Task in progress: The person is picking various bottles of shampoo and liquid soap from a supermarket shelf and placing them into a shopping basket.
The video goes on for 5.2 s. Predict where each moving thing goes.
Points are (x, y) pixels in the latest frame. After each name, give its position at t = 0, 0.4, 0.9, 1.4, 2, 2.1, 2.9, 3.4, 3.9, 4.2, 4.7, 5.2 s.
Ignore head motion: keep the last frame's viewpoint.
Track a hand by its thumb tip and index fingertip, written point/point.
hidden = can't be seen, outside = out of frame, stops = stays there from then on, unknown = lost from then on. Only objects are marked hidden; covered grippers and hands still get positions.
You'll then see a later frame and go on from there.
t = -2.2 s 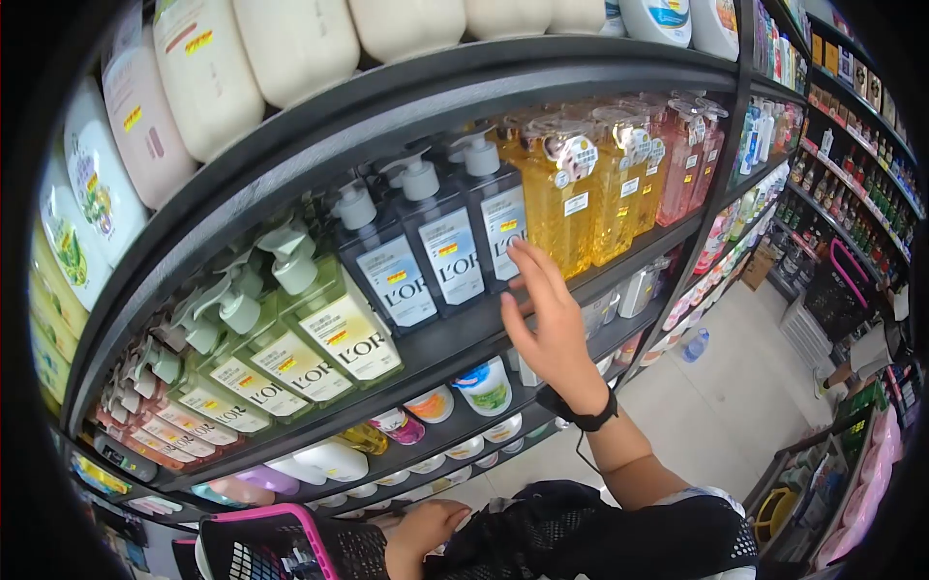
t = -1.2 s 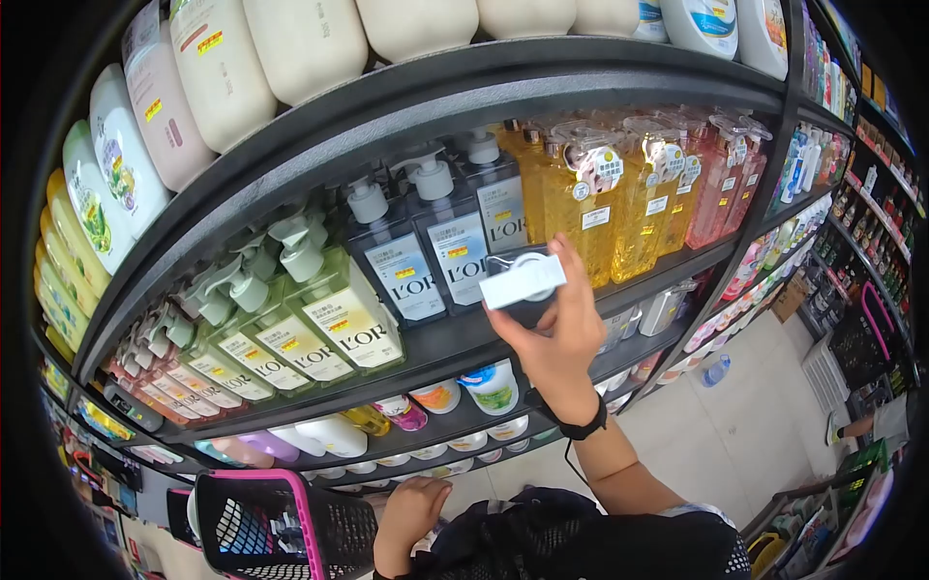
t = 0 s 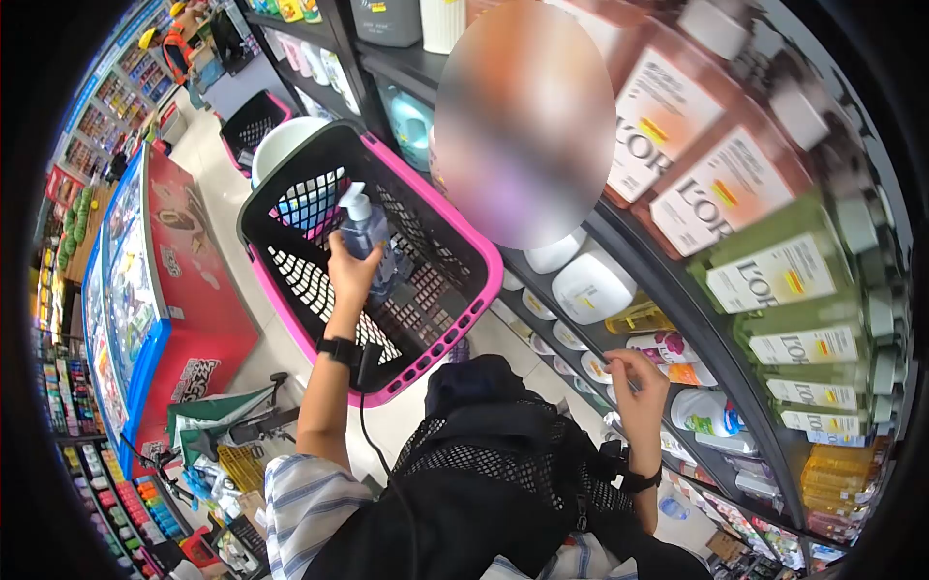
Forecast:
dark blue L'Oreal pump bottle: (367, 246) (378, 274) (382, 275) (377, 279) (386, 287) stops
dark blue L'Oreal pump bottle: (851, 449) (851, 449) (851, 449) (851, 449) (851, 449) (851, 449) (851, 449) (851, 441) (833, 481) (744, 493) (477, 360) (401, 262)
left hand: (383, 247)/(349, 235) (396, 290)/(377, 285) (396, 287)/(377, 277) (392, 287)/(373, 283) (403, 310)/(399, 305) (407, 314)/(400, 308) (642, 453)/(625, 443) (635, 478)/(621, 468) (637, 467)/(629, 456) (645, 508)/(671, 415) (485, 376)/(439, 321) (417, 275)/(395, 261)
right hand: (616, 362)/(613, 355) (592, 375)/(590, 373) (584, 480)/(579, 480) (600, 469)/(595, 466) (615, 453)/(610, 449) (628, 438)/(624, 433) (827, 445)/(845, 456) (832, 434)/(847, 442) (814, 474)/(827, 468) (700, 508)/(741, 453) (558, 406)/(577, 367) (586, 372)/(581, 370)

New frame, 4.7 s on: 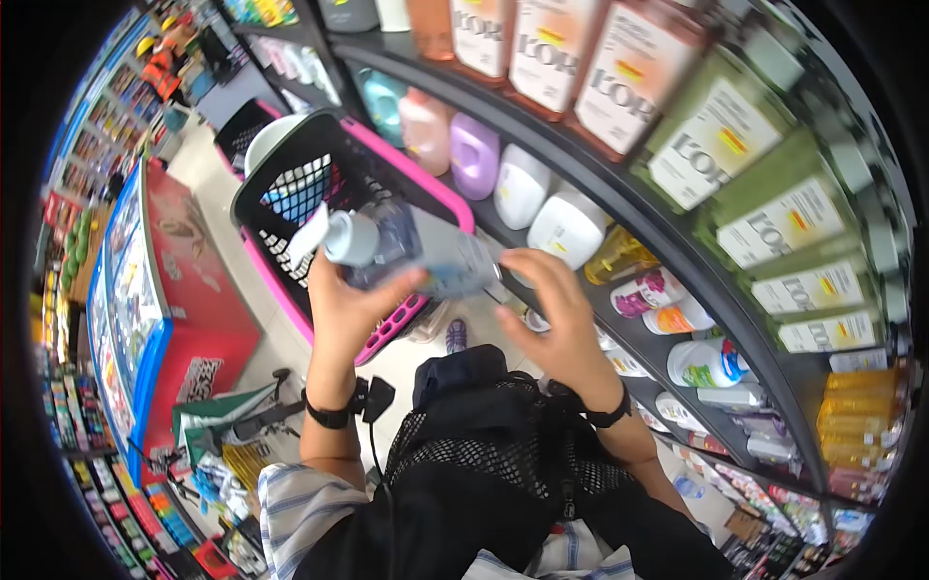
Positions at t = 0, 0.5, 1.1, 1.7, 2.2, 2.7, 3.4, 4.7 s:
dark blue L'Oreal pump bottle: (406, 249) (379, 233) (400, 246) (397, 250) hidden hidden hidden (400, 248)
dark blue L'Oreal pump bottle: (857, 330) (857, 330) (857, 330) (857, 330) (857, 330) (857, 330) (875, 344) (478, 336)
left hand: (420, 272)/(379, 227) (395, 244)/(375, 234) (407, 253)/(395, 240) (408, 253)/(413, 255) (389, 207)/(399, 217) (647, 377)/(617, 393) (665, 433)/(650, 431) (487, 377)/(458, 278)
right hand: (503, 310)/(513, 261) (564, 322)/(559, 321) (574, 437)/(571, 437) (569, 398)/(567, 396) (748, 388)/(750, 377) (843, 369)/(859, 361) (870, 331)/(900, 335) (481, 366)/(499, 289)

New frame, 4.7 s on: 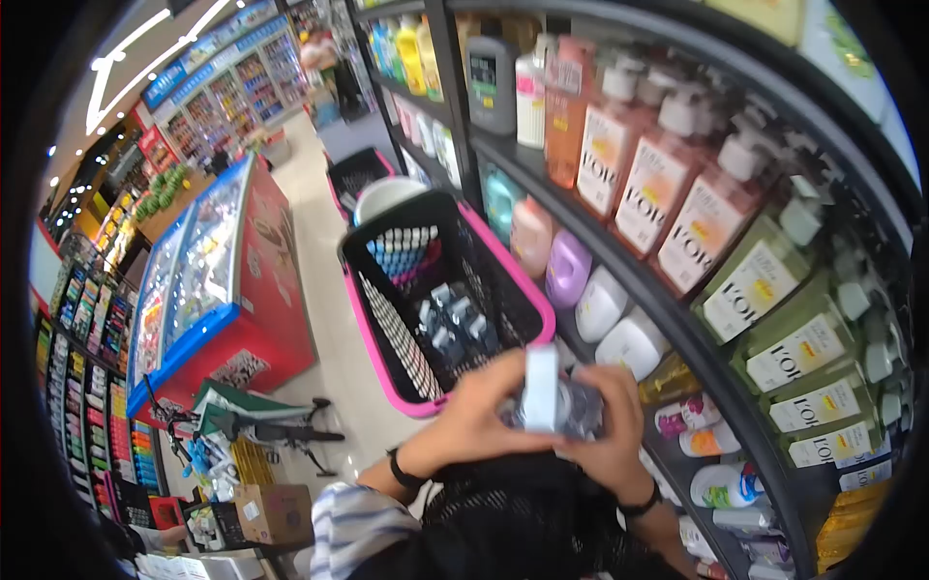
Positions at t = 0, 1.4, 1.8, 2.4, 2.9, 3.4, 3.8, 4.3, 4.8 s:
dark blue L'Oreal pump bottle: (556, 406) (460, 353) (458, 353) hidden hidden hidden hidden hidden hidden
dark blue L'Oreal pump bottle: hidden hidden hidden hidden hidden hidden hidden (845, 506) (746, 554)
left hand: (551, 439)/(552, 362) (470, 357)/(463, 344) (467, 360)/(454, 346) (471, 285)/(455, 294) (658, 505)/(648, 494) (650, 541)/(637, 531) (635, 539)/(621, 532) (638, 543)/(622, 532) (634, 550)/(648, 514)
right hand: (549, 431)/(582, 374) (586, 422)/(584, 419) (589, 428)/(589, 424) (658, 447)/(660, 437) (810, 540)/(823, 531) unknown

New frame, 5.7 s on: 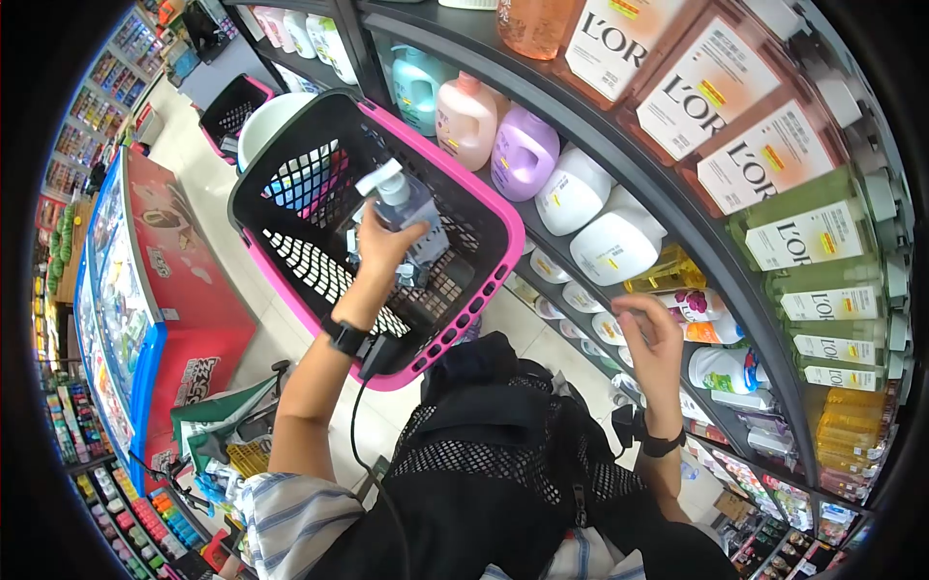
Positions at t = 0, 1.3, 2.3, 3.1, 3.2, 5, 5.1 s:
dark blue L'Oreal pump bottle: (411, 220) (441, 262) hidden hidden hidden hidden hidden
left hand: (427, 225)/(398, 197) (448, 265)/(436, 259) (522, 358)/(523, 352) (507, 385)/(501, 382) (506, 387)/(499, 384) (482, 409)/(486, 406) (483, 395)/(485, 409)
right hand: (620, 317)/(617, 304) (577, 465)/(579, 466) (600, 455)/(595, 447) (610, 463)/(604, 454) (607, 462)/(602, 454) (611, 458)/(608, 455) (617, 459)/(614, 457)

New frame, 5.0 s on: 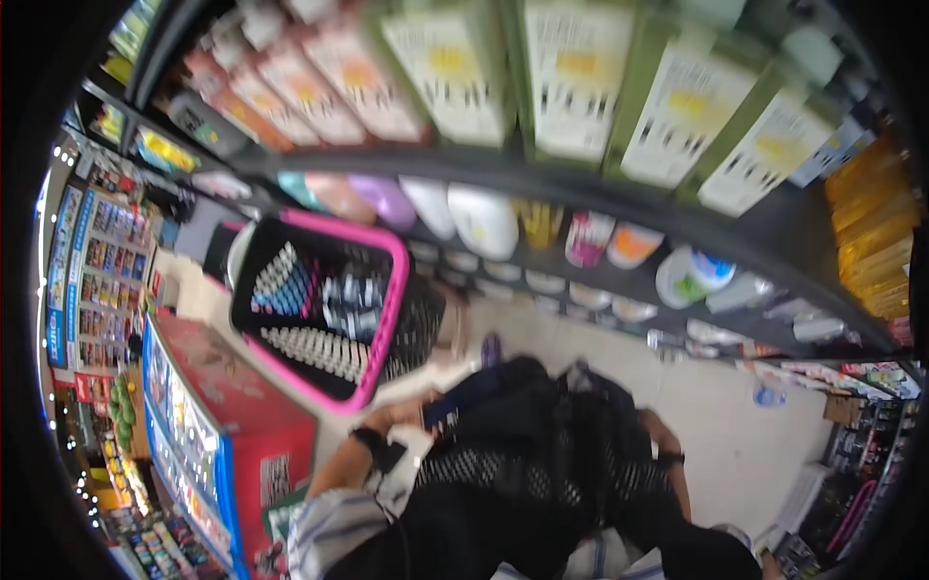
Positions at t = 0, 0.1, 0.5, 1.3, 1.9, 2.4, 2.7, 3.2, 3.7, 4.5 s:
dark blue L'Oreal pump bottle: (836, 139) (836, 139) (836, 139) (836, 139) (836, 139) (837, 151) (867, 302) (397, 354) (265, 304) (331, 331)
black smartphone: (454, 406) (455, 396) (426, 409) hidden hidden hidden hidden hidden hidden hidden
left hand: (439, 408)/(450, 405) (433, 395)/(447, 409) (414, 394)/(437, 418) (456, 401)/(462, 389) (642, 413)/(677, 392) (605, 398)/(625, 392) (563, 382)/(583, 368) (403, 386)/(369, 320) (267, 297)/(246, 302) (334, 323)/(325, 327)
right hand: (626, 422)/(627, 419) (626, 420)/(627, 419) (621, 424)/(619, 418) (637, 419)/(637, 418) (856, 158)/(874, 137) (846, 150)/(884, 141) (866, 302)/(911, 285) (386, 380)/(378, 302) (461, 283)/(456, 273) (576, 402)/(577, 404)

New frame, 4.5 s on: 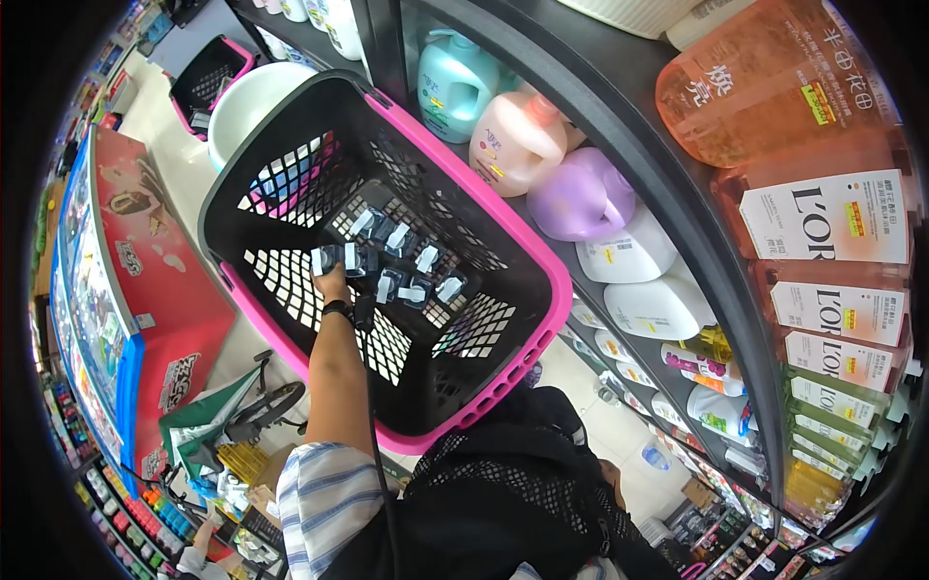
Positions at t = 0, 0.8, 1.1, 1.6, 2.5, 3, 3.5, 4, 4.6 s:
dark blue L'Oreal pump bottle: (328, 261) (360, 261) hidden hidden hidden hidden hidden (347, 275) (347, 275)
dark blue L'Oreal pump bottle: (845, 439) (845, 439) (845, 439) (845, 439) (832, 475) (733, 537) (570, 459) (427, 342) (427, 335)
left hand: (342, 259)/(324, 256) (362, 287)/(354, 269) (401, 234)/(382, 260) (679, 502)/(665, 498) (656, 511)/(643, 509) (689, 571)/(728, 542) (600, 517)/(584, 489) (423, 372)/(439, 338) (424, 341)/(444, 337)
right hand: (597, 459)/(593, 458) (642, 430)/(638, 425) (756, 484)/(763, 479) (843, 491)/(852, 477) (828, 482)/(841, 488) (734, 564)/(776, 533) (668, 525)/(726, 488) (660, 401)/(654, 394) (624, 426)/(618, 421)

